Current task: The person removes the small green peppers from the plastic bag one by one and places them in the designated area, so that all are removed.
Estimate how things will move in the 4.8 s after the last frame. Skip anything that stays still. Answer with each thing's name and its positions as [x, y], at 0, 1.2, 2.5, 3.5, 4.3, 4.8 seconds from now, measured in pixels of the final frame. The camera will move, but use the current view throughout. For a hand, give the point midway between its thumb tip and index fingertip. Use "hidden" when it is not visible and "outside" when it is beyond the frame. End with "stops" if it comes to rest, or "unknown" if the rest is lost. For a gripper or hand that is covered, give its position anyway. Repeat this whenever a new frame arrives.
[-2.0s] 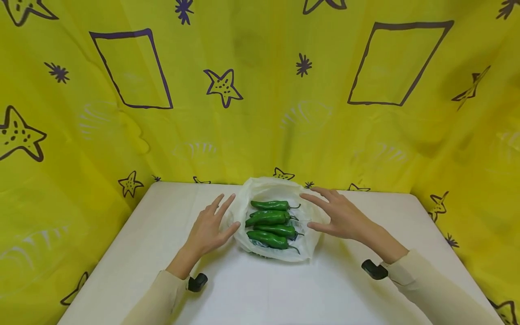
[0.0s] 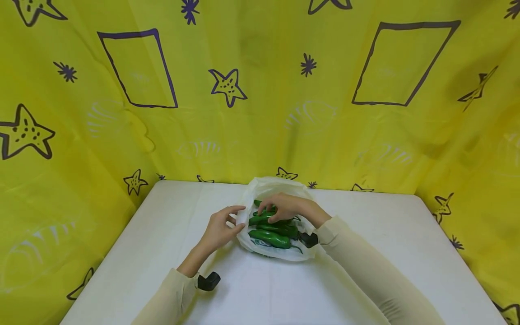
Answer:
small green pepper: [271, 217] [272, 216] [285, 185] [326, 188] [342, 198] [344, 204]
right hand: [267, 219] [272, 212] [292, 186] [331, 186] [346, 195] [348, 200]

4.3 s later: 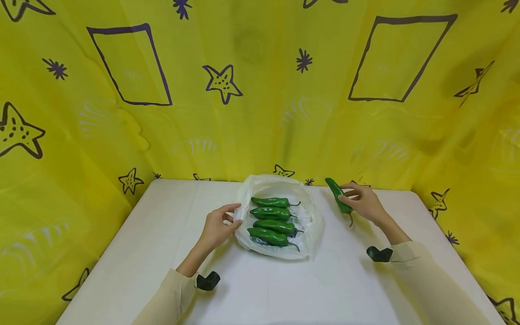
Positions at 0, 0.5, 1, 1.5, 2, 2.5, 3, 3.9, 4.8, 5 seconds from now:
right hand: [343, 192] [345, 197] [346, 198] [345, 198] [346, 199] [346, 199] [347, 198] [343, 193] [326, 186] [319, 186]

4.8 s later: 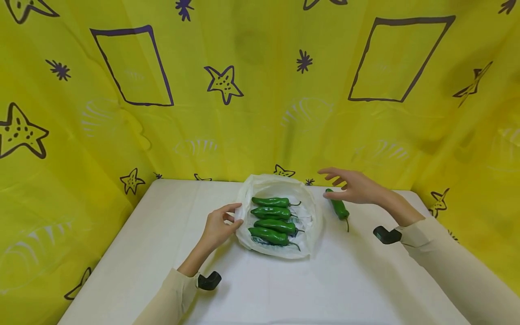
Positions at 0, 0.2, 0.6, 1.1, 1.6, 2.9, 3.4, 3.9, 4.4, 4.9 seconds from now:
right hand: [326, 186] [320, 185] [302, 186] [284, 190] [276, 196] [270, 204] [272, 204] stops

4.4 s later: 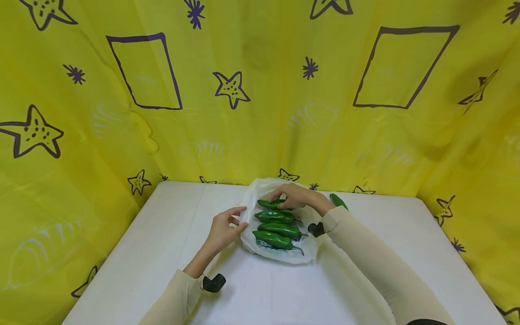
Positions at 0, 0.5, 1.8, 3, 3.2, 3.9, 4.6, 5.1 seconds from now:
small green pepper: [275, 205] [276, 205] [290, 188] [344, 190] [350, 193] [359, 204] [357, 209] [358, 209]
right hand: [277, 206] [279, 206] [296, 190] [349, 191] [355, 193] [363, 202] [359, 205] [358, 206]

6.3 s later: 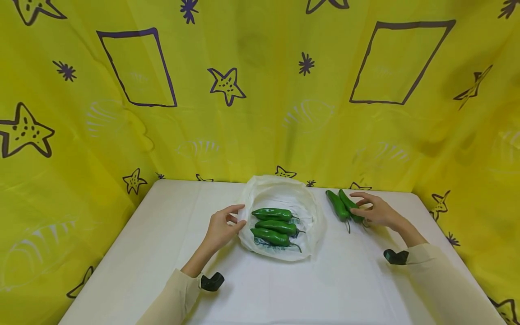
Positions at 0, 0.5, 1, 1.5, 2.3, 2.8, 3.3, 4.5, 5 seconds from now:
right hand: [355, 204] [356, 204] [358, 202] [356, 195] [342, 189] [326, 186] [308, 188] [274, 201] [271, 206]

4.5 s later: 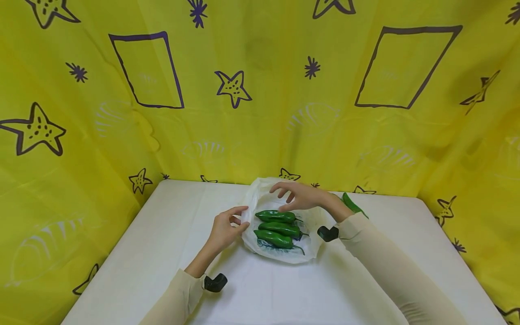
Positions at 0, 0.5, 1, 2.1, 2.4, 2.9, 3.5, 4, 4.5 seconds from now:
small green pepper: [276, 217] [276, 217] [276, 217] [275, 216] [275, 216] [275, 216] [276, 208] [276, 205] [277, 199]
right hand: [278, 203] [275, 208] [276, 211] [277, 215] [277, 215] [277, 214] [277, 206] [279, 204] [280, 197]

